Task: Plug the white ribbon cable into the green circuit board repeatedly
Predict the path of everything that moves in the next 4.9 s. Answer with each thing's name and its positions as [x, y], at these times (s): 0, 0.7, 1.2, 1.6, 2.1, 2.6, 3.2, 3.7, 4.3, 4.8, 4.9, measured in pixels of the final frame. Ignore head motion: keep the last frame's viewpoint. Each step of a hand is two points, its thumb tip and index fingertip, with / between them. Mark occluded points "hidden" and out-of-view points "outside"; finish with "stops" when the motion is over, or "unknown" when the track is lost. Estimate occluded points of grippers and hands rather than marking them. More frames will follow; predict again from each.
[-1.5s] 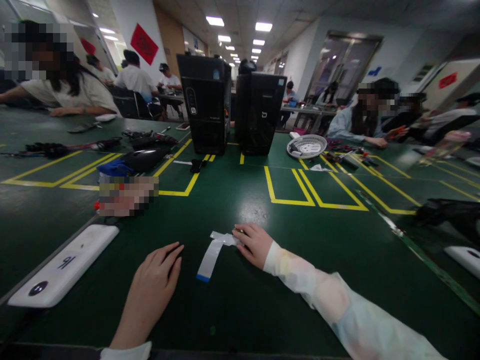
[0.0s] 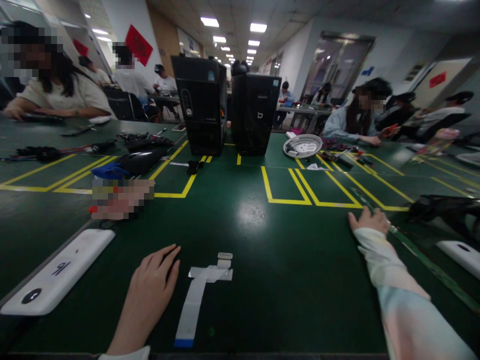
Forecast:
white ribbon cable: [198, 287] [198, 287] [198, 287] [198, 287] [198, 287] [198, 287] [198, 287] [198, 287] [224, 272] [252, 253] [255, 253]
long green circuit board: [401, 237] [379, 226] [367, 236] [342, 231] [319, 226] [261, 226] [221, 227] [222, 225] [228, 227] [229, 224] [230, 222]
left hand: [177, 263]/[178, 248] [177, 263]/[177, 248] [177, 263]/[177, 249] [177, 263]/[178, 248] [177, 263]/[178, 248] [178, 263]/[179, 248] [178, 263]/[178, 248] [178, 263]/[179, 248] [214, 289]/[227, 267] [254, 270]/[257, 252] [256, 267]/[259, 251]
right hand: [349, 212]/[362, 207] [361, 219]/[375, 219] [359, 241]/[358, 229] unknown

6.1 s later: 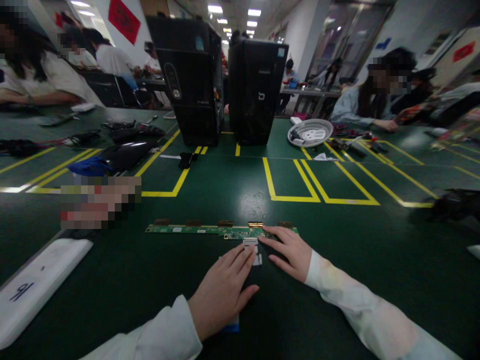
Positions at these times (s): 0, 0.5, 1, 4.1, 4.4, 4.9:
white ribbon cable: [256, 257] [256, 256] [256, 256] [383, 275] [388, 252] hidden
long green circuit board: [221, 230] [222, 230] [221, 230] [460, 311] [458, 284] [457, 271]
left hand: [256, 287]/[257, 254] [255, 281]/[257, 252] [256, 278]/[258, 251] [166, 290]/[187, 269] [177, 288]/[190, 270] [178, 287]/[189, 268]
right hand: [271, 255]/[260, 238] [271, 257]/[260, 239] [270, 258]/[260, 239] [426, 315]/[404, 297] [427, 290]/[404, 279] unknown

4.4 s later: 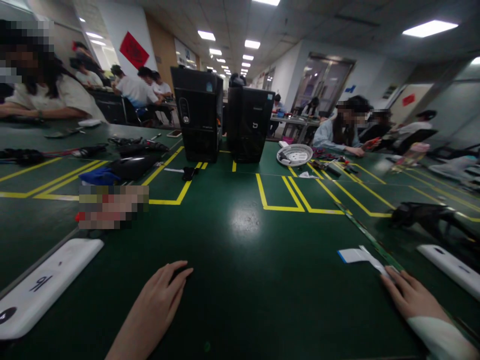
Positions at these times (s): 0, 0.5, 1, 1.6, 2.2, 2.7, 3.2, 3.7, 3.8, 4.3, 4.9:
white ribbon cable: [361, 255] hidden hidden [291, 227] [196, 294] [192, 304] stops
long green circuit board: [385, 255] [387, 248] [388, 243] [388, 243] [388, 243] [388, 243] [388, 243] [391, 249] [375, 238] [347, 238] [337, 236]
left hand: [180, 285]/[191, 270] [181, 284]/[190, 268] [182, 283]/[189, 268] [182, 281]/[189, 267] [171, 273]/[174, 259] stops

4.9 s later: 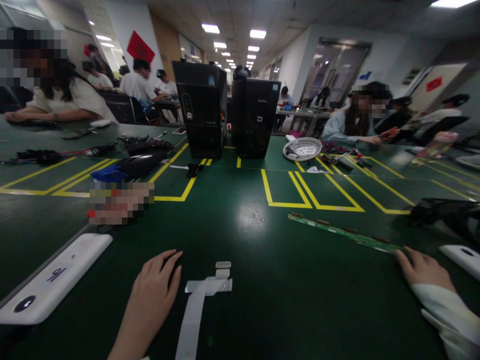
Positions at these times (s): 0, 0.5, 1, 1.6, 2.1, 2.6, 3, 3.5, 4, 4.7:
white ribbon cable: [197, 300] [197, 300] [197, 300] [197, 300] [197, 300] [242, 276] [254, 260] [255, 255] stops
long green circuit board: [348, 235] [299, 228] [238, 232] [224, 232] [226, 232] [228, 232] [229, 227] stops
left hand: [179, 268]/[180, 254] [179, 268]/[180, 253] [180, 267]/[181, 253] [180, 268]/[180, 253] [188, 276]/[196, 260] [238, 295]/[245, 267] [254, 268]/[258, 255] [255, 275]/[256, 250] [258, 275]/[258, 250] [256, 272]/[257, 250]
right hand: [397, 254]/[400, 246] [349, 245]/[345, 229] [285, 243]/[281, 224] [272, 246]/[267, 233] [263, 243]/[256, 233] [264, 246]/[257, 235] [265, 248]/[256, 236] stops

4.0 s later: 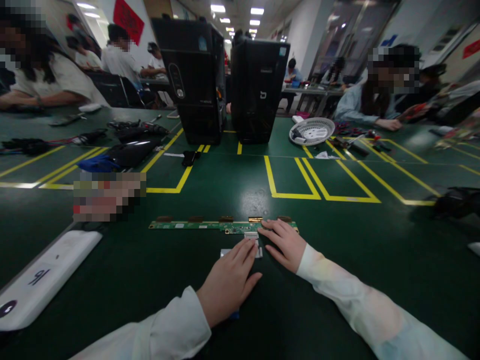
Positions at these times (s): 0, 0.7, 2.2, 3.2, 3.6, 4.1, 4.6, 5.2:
white ribbon cable: [258, 252] [257, 251] [255, 249] [231, 265] [231, 265] [231, 264] [230, 263] [287, 297]
long green circuit board: [223, 226] [223, 225] [224, 224] [224, 226] [224, 227] [223, 231] [222, 232] [279, 256]
left hand: [259, 274]/[259, 246] [257, 271]/[258, 246] [255, 264]/[254, 242] [234, 234]/[241, 225] [208, 249]/[211, 232] [165, 272]/[163, 251] [169, 267]/[167, 248] [170, 268]/[167, 249]
right hand: [268, 245]/[258, 231] [268, 245]/[258, 232] [269, 246]/[258, 231] [269, 246]/[258, 230] [269, 246]/[258, 230] [273, 246]/[256, 242] [256, 258]/[247, 238] [319, 300]/[305, 269]

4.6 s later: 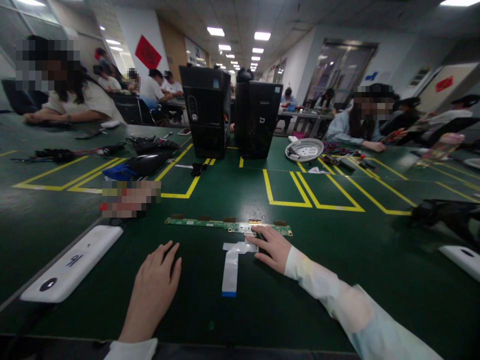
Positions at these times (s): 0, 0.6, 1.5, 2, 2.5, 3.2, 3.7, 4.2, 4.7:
white ribbon cable: [233, 256] [281, 284] [364, 258] [369, 230] [370, 232] [332, 225] [234, 239] [206, 277] [204, 279]
long green circuit board: [228, 226] [272, 245] [392, 259] [398, 238] stops
right hand: [255, 255]/[247, 238] [310, 293]/[297, 266] [398, 299]/[381, 286] [388, 246]/[398, 248] [389, 245]/[396, 246] [350, 237]/[351, 231] [255, 241]/[250, 228] [231, 277]/[223, 255] [231, 280]/[222, 257]

